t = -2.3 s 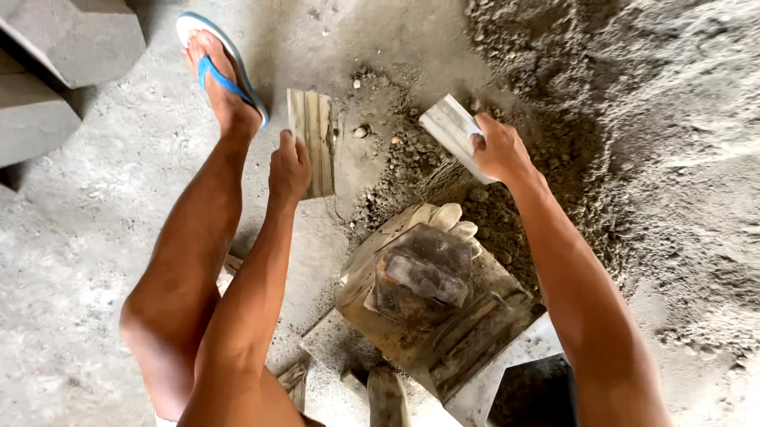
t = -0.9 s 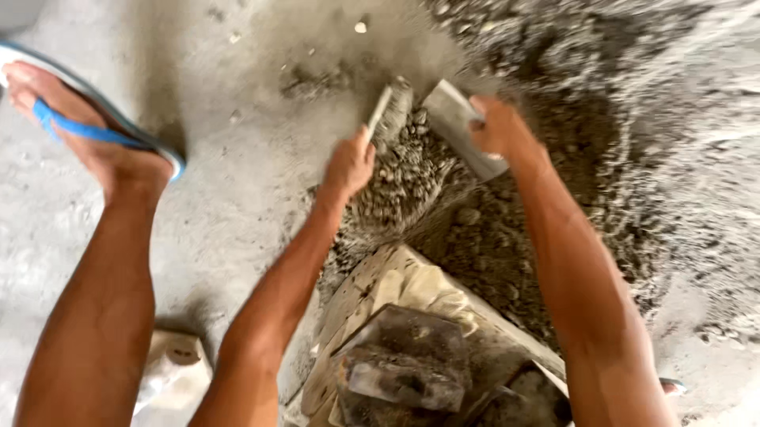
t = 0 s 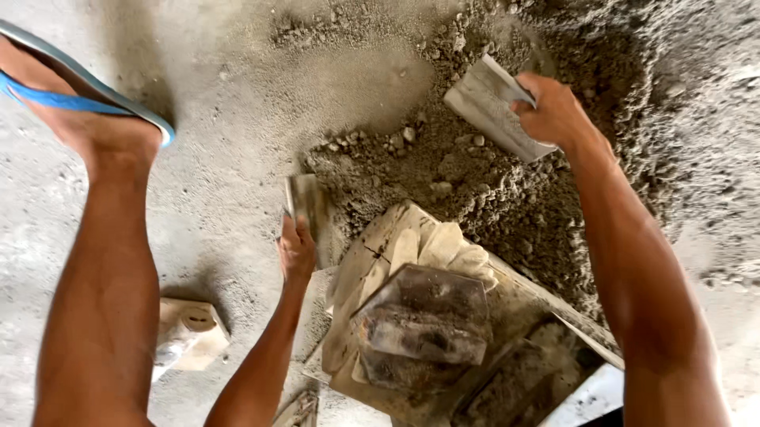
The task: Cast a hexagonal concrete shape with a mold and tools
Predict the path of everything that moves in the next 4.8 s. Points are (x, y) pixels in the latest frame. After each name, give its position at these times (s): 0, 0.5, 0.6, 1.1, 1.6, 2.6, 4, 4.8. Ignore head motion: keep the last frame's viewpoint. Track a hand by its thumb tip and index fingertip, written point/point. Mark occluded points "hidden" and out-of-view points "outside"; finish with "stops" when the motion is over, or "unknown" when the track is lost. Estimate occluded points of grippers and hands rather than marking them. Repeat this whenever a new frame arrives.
pale ridged scraper board: (311, 219) (450, 117) (466, 113) (385, 74) (319, 132) (375, 148) (695, 202) (706, 190)
gray metal scraper plate: (499, 109) (532, 100) (556, 89) (505, 68) (620, 143) (606, 118) outside outside
left hand: (299, 219)/(300, 226) (438, 148)/(428, 135) (432, 148)/(425, 133) (379, 100)/(372, 90) (319, 158)/(313, 153) (362, 157)/(365, 165) (714, 189)/(701, 174) (703, 185)/(694, 164)
right hand: (517, 112)/(507, 104) (549, 99)/(545, 87) (576, 89)/(566, 83) (525, 71)/(530, 35) (633, 146)/(622, 140) (630, 119)/(624, 117) outside outside

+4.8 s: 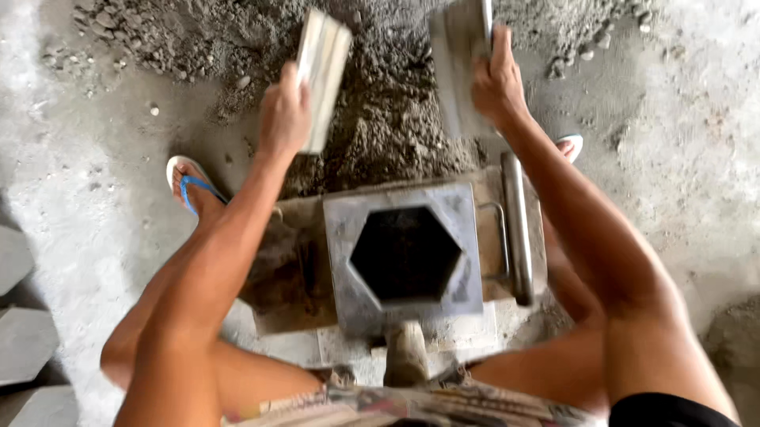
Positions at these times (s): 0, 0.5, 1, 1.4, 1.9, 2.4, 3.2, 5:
pale ridged scraper board: (321, 77) (309, 153) (337, 149) (333, 83) (346, 137) (354, 171) (409, 176) (345, 116)
gray metal scraper plate: (463, 69) (458, 135) (427, 137) (459, 72) (484, 122) (408, 165) (417, 237) (388, 105)
left hand: (305, 80)/(300, 74) (302, 156)/(298, 171) (334, 157)/(337, 163) (332, 115)/(332, 116) (350, 180)/(337, 168) (346, 233)/(343, 204) (378, 221)/(392, 191) (302, 149)/(295, 170)
right hand: (484, 54)/(483, 42) (449, 116)/(458, 129) (415, 137)/(415, 152) (451, 104)/(442, 108) (472, 176)/(467, 183) (412, 198)/(380, 191) (435, 256)/(438, 258) unknown

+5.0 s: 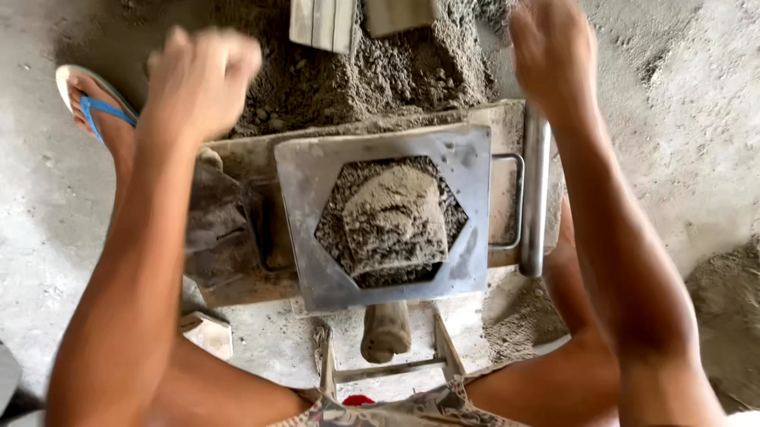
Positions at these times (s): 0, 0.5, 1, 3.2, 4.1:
light hexagonal press plate with handle: (207, 336) (207, 336) (207, 336) (381, 213) (373, 201)
steel rod: (536, 190) (536, 190) hidden (426, 339) (433, 294)
left hand: (244, 61)/(236, 94) (267, 126)/(267, 137) unknown

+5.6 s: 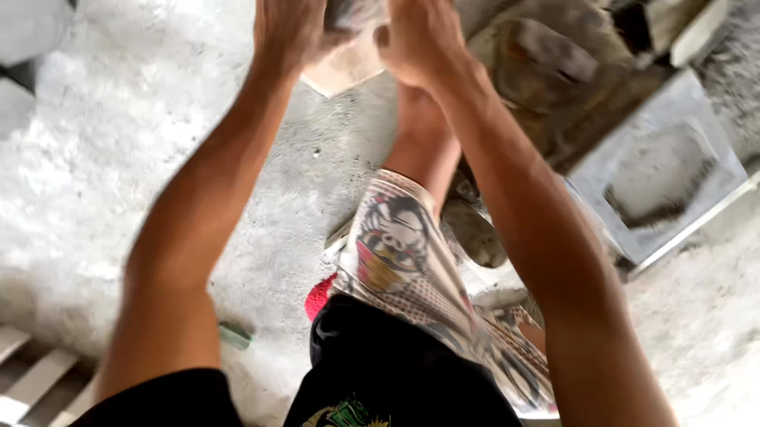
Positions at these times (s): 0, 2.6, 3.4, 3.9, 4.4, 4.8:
flat rectangular steel trowel: hidden (457, 341) (710, 246) (685, 211) (661, 179) (642, 154)
left hand: (333, 51)/(310, 1) (676, 412)/(670, 398) (681, 128)/(703, 91) (668, 123)/(691, 84) (644, 93)/(675, 56) (653, 101)/(673, 67)
right hand: (387, 33)/outside (457, 341)/(455, 344) (684, 263)/(687, 265) unknown

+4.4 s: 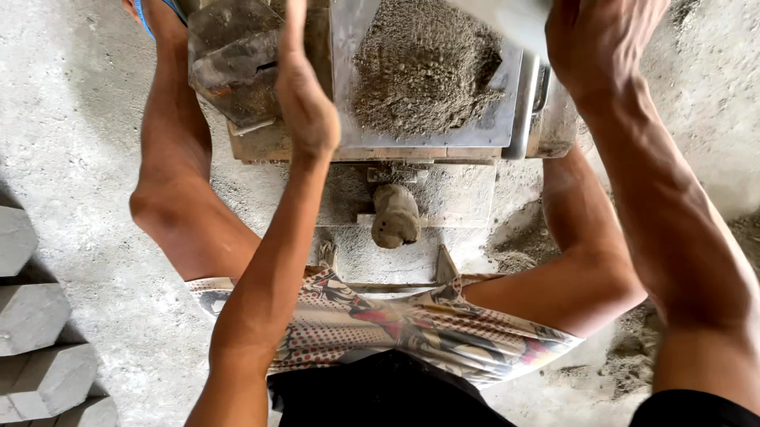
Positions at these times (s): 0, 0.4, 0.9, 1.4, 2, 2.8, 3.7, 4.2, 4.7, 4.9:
dark hexagonal press plate with handle: (237, 62) (237, 62) (237, 62) (237, 62) (237, 62) (237, 62) (237, 62) (237, 62) (258, 60) (264, 66)
flat rectangular steel trowel: (463, 56) (429, 50) (497, 5) (502, 80) (522, 58) (499, 64) (707, 346) (625, 298) hidden hidden
left hand: (292, 60)/outside (344, 31)/outside (386, 25)/outside (343, 16)/outside (391, 33)/outside (423, 38)/outside unknown

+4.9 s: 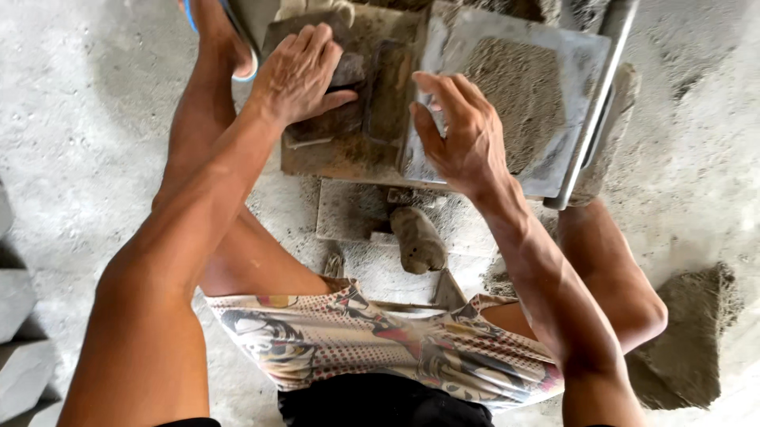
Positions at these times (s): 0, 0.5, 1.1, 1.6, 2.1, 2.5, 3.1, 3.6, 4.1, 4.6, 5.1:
dark hexagonal press plate with handle: (318, 77) (438, 68) (485, 102) (474, 97) (486, 93) (478, 99) (472, 92) (479, 96) (477, 97) (463, 113) (467, 145)
steel rod: (590, 101) (575, 117) (556, 117) (568, 156) (520, 168) (533, 170) (557, 159) (519, 176) (522, 205) (629, 114) (636, 116)
square metal mold with hexagonal cavity: (508, 101) (508, 101) (508, 101) (508, 101) (508, 101) (508, 101) (508, 101) (508, 101) (508, 101) (508, 101) (483, 141)
left hand: (358, 95)/(325, 53) (468, 106)/(449, 47) (517, 141)/(512, 88) (529, 136)/(532, 62) (471, 174)/(457, 67) (468, 170)/(459, 66) (462, 166)/(458, 61) (469, 174)/(457, 68) (471, 174)/(456, 66) (365, 37)/(357, 54) (351, 87)/(344, 71)
right hand: (417, 104)/(417, 83) (594, 150)/(591, 148) (582, 144)/(582, 134) (593, 166)/(593, 148) (526, 150)/(520, 168) (525, 130)/(507, 159) (538, 127)/(510, 148) (502, 145)/(485, 163) (500, 176)/(479, 189) (592, 130)/(605, 144) (587, 95)/(568, 113)

